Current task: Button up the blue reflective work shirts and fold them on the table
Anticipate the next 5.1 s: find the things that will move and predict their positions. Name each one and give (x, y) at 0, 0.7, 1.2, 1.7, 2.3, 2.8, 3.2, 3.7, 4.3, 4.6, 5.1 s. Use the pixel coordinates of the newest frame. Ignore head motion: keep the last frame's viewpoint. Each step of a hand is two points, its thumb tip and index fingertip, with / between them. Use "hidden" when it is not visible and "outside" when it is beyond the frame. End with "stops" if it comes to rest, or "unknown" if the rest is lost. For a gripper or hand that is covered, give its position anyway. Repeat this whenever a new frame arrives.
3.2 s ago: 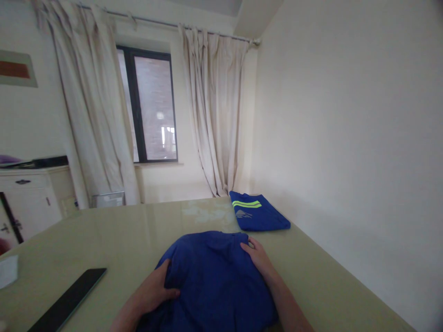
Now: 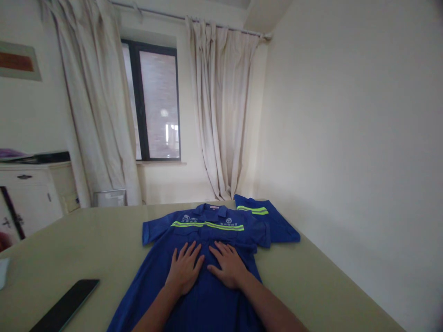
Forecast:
left hand: (202, 259)/(202, 247) (193, 274)/(198, 260) (193, 285)/(193, 290) (200, 278)/(201, 289) (202, 272)/(205, 288) unknown
right hand: (209, 267)/(209, 247) (195, 298)/(195, 294) (196, 317)/(198, 310) (204, 291)/(205, 294) (204, 290)/(205, 294) (202, 293)/(204, 299) (197, 300)/(199, 302) (203, 293)/(201, 301) (206, 292)/(203, 297) (208, 290)/(209, 293) (206, 288)/(205, 290)

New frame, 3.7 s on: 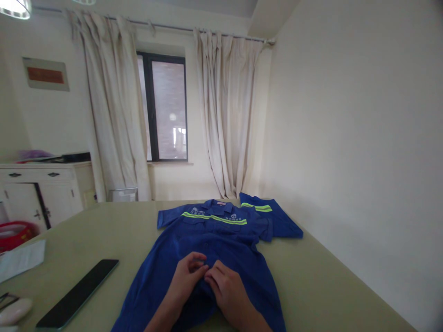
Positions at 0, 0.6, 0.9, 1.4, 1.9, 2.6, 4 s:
left hand: (209, 267)/(206, 261) (207, 268)/(209, 270) (213, 269)/(213, 273) (203, 255)/(202, 251) (212, 264)/(211, 259) (212, 266)/(213, 263) (210, 270)/(211, 266)
right hand: (208, 277)/(206, 284) (211, 277)/(208, 282) (213, 276)/(214, 280) (211, 273)/(210, 274) (214, 270)/(212, 276) stops

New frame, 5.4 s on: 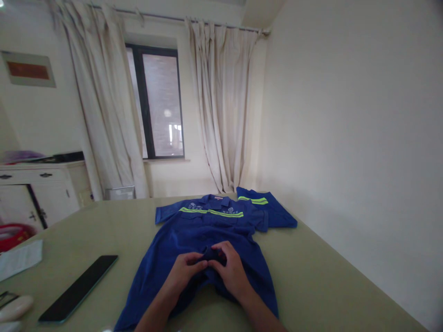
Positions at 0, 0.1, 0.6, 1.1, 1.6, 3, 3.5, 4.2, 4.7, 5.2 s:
blue short-sleeved reflective work shirt: (207, 240) (207, 240) (207, 239) (207, 240) (207, 240) (206, 240) (207, 240) (204, 245) (208, 255) (209, 255)
left hand: (209, 263)/(209, 260) (208, 261)/(208, 258) (209, 264)/(209, 259) (210, 266)/(212, 266) (208, 264)/(212, 267) (201, 263)/(207, 263) (206, 261)/(208, 262) (215, 269)/(212, 276) (221, 297)/(212, 305) (206, 249)/(205, 255)
right hand: (212, 261)/(212, 249) (214, 259)/(212, 248) (212, 262)/(208, 248) (213, 261)/(210, 258) (214, 261)/(210, 262) (213, 260)/(210, 263) (215, 257)/(212, 260) (218, 250)/(215, 248) (212, 261)/(210, 260) (214, 259)/(211, 261)

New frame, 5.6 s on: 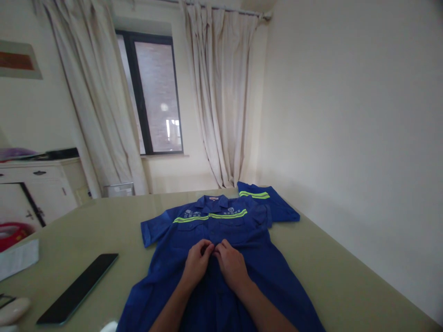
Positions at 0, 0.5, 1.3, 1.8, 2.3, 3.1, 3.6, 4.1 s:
blue short-sleeved reflective work shirt: (211, 253) (215, 264) (212, 257) (214, 260) (209, 272) (210, 266) (211, 268) (212, 270)
left hand: (213, 243)/(214, 250) (215, 258)/(218, 250) (219, 266)/(217, 280) (214, 263)/(221, 266) (219, 330)/(225, 313) (203, 252)/(207, 255) (208, 251)/(208, 261) (207, 253)/(211, 258)
right hand: (216, 251)/(215, 254) (221, 254)/(212, 243) (221, 291)/(220, 297) (226, 266)/(228, 270) (207, 259)/(208, 259) (214, 260)/(210, 258) (215, 260)/(212, 261) (215, 264)/(212, 262)

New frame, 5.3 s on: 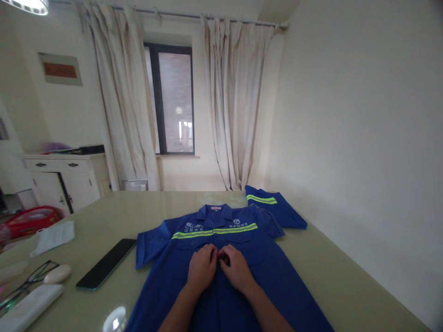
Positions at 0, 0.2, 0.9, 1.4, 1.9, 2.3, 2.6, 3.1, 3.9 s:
left hand: (214, 249)/(217, 255) (215, 249)/(217, 256) (216, 246)/(220, 251) (220, 275)/(227, 260) (214, 241)/(218, 241) (213, 240)/(217, 240) (212, 239)/(215, 240) (211, 240)/(213, 241) (216, 239)/(214, 240)
right hand: (221, 259)/(217, 258) (222, 254)/(219, 257) (223, 251)/(222, 250) (221, 243)/(219, 241) (220, 244)/(219, 243) (218, 243)/(216, 246) (218, 244)/(217, 248) (217, 249)/(214, 249) (218, 247)/(218, 247)

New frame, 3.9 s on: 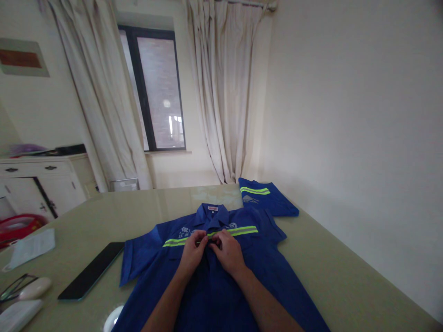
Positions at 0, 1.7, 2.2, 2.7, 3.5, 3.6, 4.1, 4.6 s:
blue short-sleeved reflective work shirt: (210, 267) (219, 269) (185, 188) (169, 213) (136, 212) (137, 212) (131, 219) (131, 219)
folded blue reflective work garment: (267, 198) (267, 198) (267, 198) (267, 198) (267, 198) (264, 197) (241, 219) (229, 224)
left hand: (209, 235)/(208, 236) (239, 298)/(251, 294) (144, 161)/(144, 151) (161, 240)/(162, 230) (168, 219)/(166, 215) (173, 224)/(173, 217) (220, 257)/(220, 231) (221, 252)/(221, 238)

